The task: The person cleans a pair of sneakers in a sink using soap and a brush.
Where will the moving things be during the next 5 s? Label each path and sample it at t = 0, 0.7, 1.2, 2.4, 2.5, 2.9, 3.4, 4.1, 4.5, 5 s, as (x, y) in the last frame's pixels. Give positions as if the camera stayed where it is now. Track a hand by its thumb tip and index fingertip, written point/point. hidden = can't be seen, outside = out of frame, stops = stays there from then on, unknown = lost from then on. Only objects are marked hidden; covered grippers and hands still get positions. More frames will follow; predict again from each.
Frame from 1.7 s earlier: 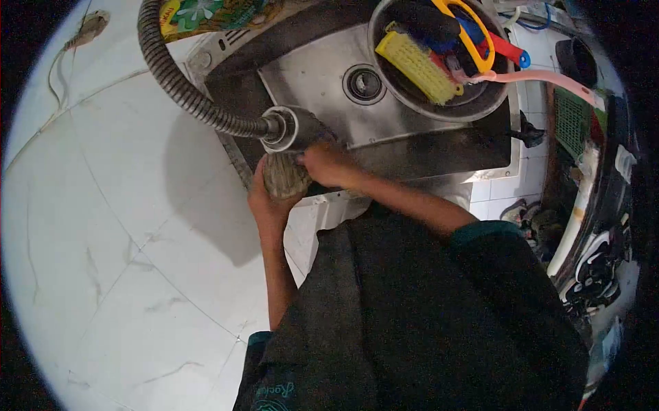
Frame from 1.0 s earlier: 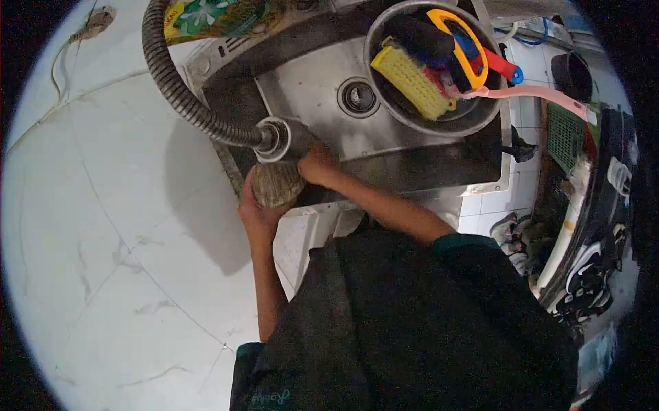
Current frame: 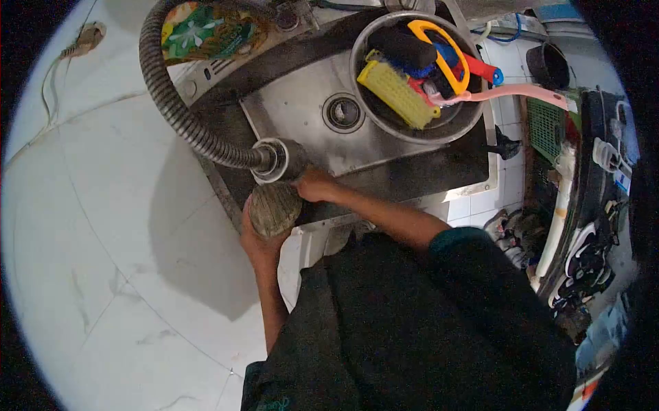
white and grey sneaker: (277, 200) (289, 193) (299, 193) (307, 190) (304, 190) (304, 188) (302, 189) (303, 185) stops
black-handled scrub brush: (318, 150) (347, 131) (326, 167) (324, 171) (321, 160) (335, 161) (314, 148) (311, 151) (303, 155) (300, 150)
left hand: (293, 221)/(253, 195) (291, 225)/(254, 191) (304, 221)/(264, 187) (328, 216)/(277, 201) (326, 215)/(275, 201) (321, 212)/(270, 199) (322, 211)/(271, 198) (321, 209)/(268, 200) (320, 213)/(277, 203) (325, 211)/(284, 200)
right hand: (303, 178)/(304, 179) (345, 146)/(353, 144) (325, 178)/(332, 170) (327, 173)/(332, 166) (327, 173)/(332, 165) (333, 174)/(339, 169) (320, 165)/(327, 161) (318, 158)/(326, 155) (306, 158)/(312, 154) (300, 158)/(306, 155)

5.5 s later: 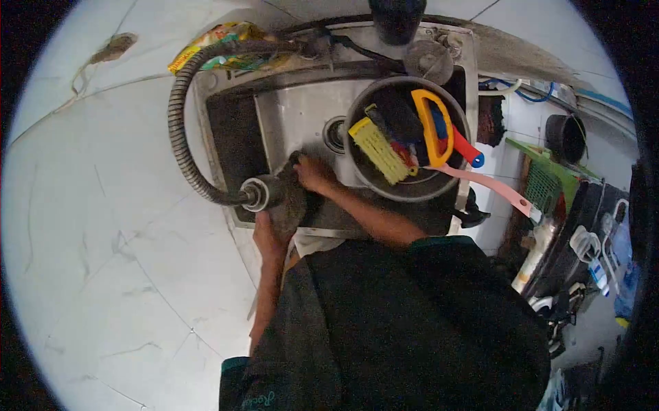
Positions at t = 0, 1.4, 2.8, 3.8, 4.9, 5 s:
white and grey sneaker: (288, 198) (290, 197) (306, 192) (299, 194) (291, 175) (293, 177)
black-handled scrub brush: (295, 159) (327, 184) (330, 209) (319, 197) (313, 164) (318, 167)
left hand: (294, 221)/(266, 204) (296, 230)/(286, 207) (316, 224)/(307, 194) (307, 224)/(292, 197) (291, 220)/(278, 203) (291, 222)/(279, 205)
right hand: (292, 180)/(298, 177) (325, 190)/(334, 184) (331, 212)/(340, 206) (317, 208)/(326, 199) (314, 172)/(323, 165) (314, 171)/(323, 166)

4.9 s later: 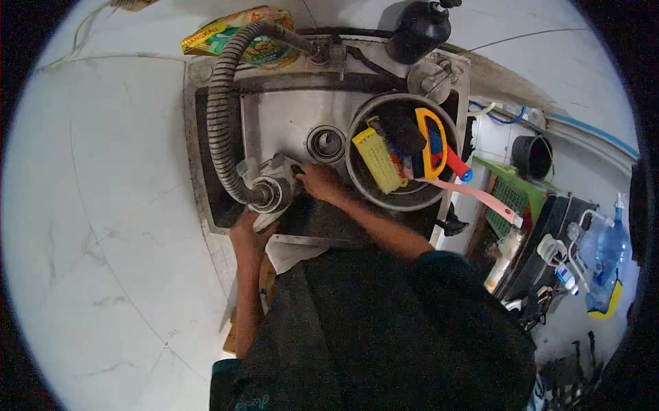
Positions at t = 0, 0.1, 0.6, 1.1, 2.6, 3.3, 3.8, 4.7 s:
white and grey sneaker: (279, 180) (281, 182) (285, 187) (287, 187) (293, 206) (293, 210) (290, 211) (283, 212)
black-handled scrub brush: (298, 171) (303, 174) (306, 169) (310, 176) (328, 220) (323, 221) (332, 204) (316, 199)
left hand: (276, 227)/(264, 208) (276, 228)/(264, 210) (279, 226)/(270, 200) (280, 231)/(276, 201) (313, 232)/(301, 208) (317, 225)/(302, 208) (314, 227)/(300, 210) (293, 236)/(282, 217)
right hand: (299, 178)/(307, 172) (299, 178)/(308, 174) (301, 174)/(311, 171) (301, 181)/(312, 180) (323, 229)/(331, 218) (321, 226)/(335, 217) (324, 216)/(339, 208) (312, 204)/(325, 199)

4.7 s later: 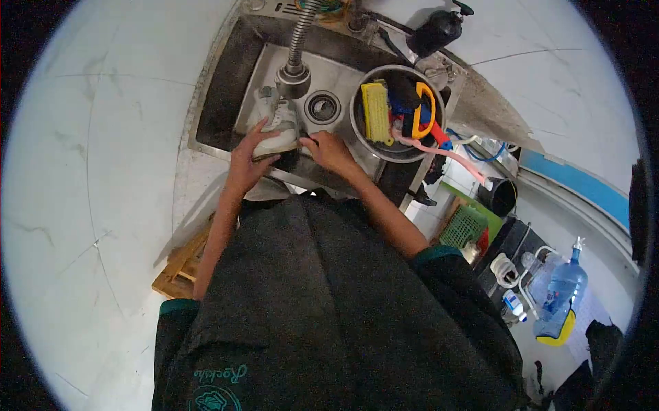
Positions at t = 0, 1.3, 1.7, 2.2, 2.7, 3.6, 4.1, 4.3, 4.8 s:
black-handled scrub brush: (305, 139) (304, 115) (299, 112) (297, 106) (302, 101) (291, 99) (295, 111) (295, 111) (300, 131)
left hand: (278, 157)/(277, 131) (279, 112)/(260, 82) (286, 106)/(270, 93) (292, 98)/(275, 107) (286, 101)/(274, 108) (281, 101)/(261, 104) (274, 108)/(264, 105) (281, 111)/(269, 104) (289, 126)/(280, 111)
right hand: (302, 140)/(312, 144) (301, 115)/(303, 118) (297, 111)/(300, 116) (295, 108)/(298, 114) (295, 105)/(297, 113) (295, 101)/(297, 107) (296, 114)/(300, 118) (300, 115)/(304, 119) (307, 142)/(313, 139)

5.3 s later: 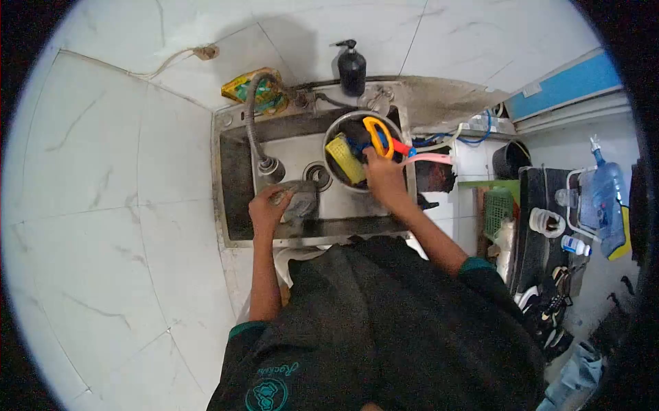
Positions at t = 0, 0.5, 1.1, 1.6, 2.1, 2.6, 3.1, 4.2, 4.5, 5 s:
white and grey sneaker: (297, 199) (299, 202) (300, 200) (293, 194) (295, 185) (298, 182) (296, 178) (294, 174) (297, 177) (300, 178)
black-handled scrub brush: (366, 157) (375, 167) (385, 178) stops
left hand: (291, 196)/(280, 190) (291, 196)/(269, 186) (296, 201)/(273, 183) (295, 207)/(277, 186) (295, 203)/(286, 164) (300, 203)/(301, 160) (301, 190)/(289, 156) (280, 173)/(274, 159) (282, 164)/(279, 154) (299, 184)/(286, 156)
right hand: (367, 166)/(368, 156) (447, 122)/(452, 109) unknown

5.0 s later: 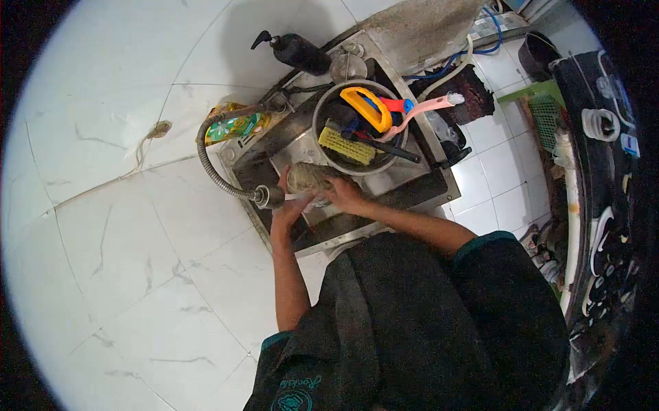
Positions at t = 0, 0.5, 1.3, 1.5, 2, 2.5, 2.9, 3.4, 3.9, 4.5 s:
white and grey sneaker: (312, 181) (311, 185) (314, 191) (315, 191) (305, 188) (307, 183) (308, 179) (310, 197) (307, 202) (312, 192)
black-handled scrub brush: (389, 149) (389, 149) (389, 149) (389, 149) (389, 149) (389, 149) (389, 149) (370, 144) (368, 109) (358, 145)
left hand: (312, 188)/(289, 167) (318, 200)/(290, 175) (312, 211)/(300, 189) (309, 215)/(301, 196) (305, 223)/(295, 209) (314, 209)/(295, 199) (317, 199)/(299, 194) (307, 203)/(292, 201) (306, 204)/(291, 200) (312, 194)/(299, 188)
right hand: (321, 192)/(324, 179) (328, 198)/(328, 187) (321, 180)/(330, 182) (320, 188)/(326, 184) (308, 205)/(318, 187) (319, 184)/(326, 183) (328, 197)/(329, 181) (369, 156)/(366, 138) (368, 124)/(361, 102) (332, 126)/(328, 105)

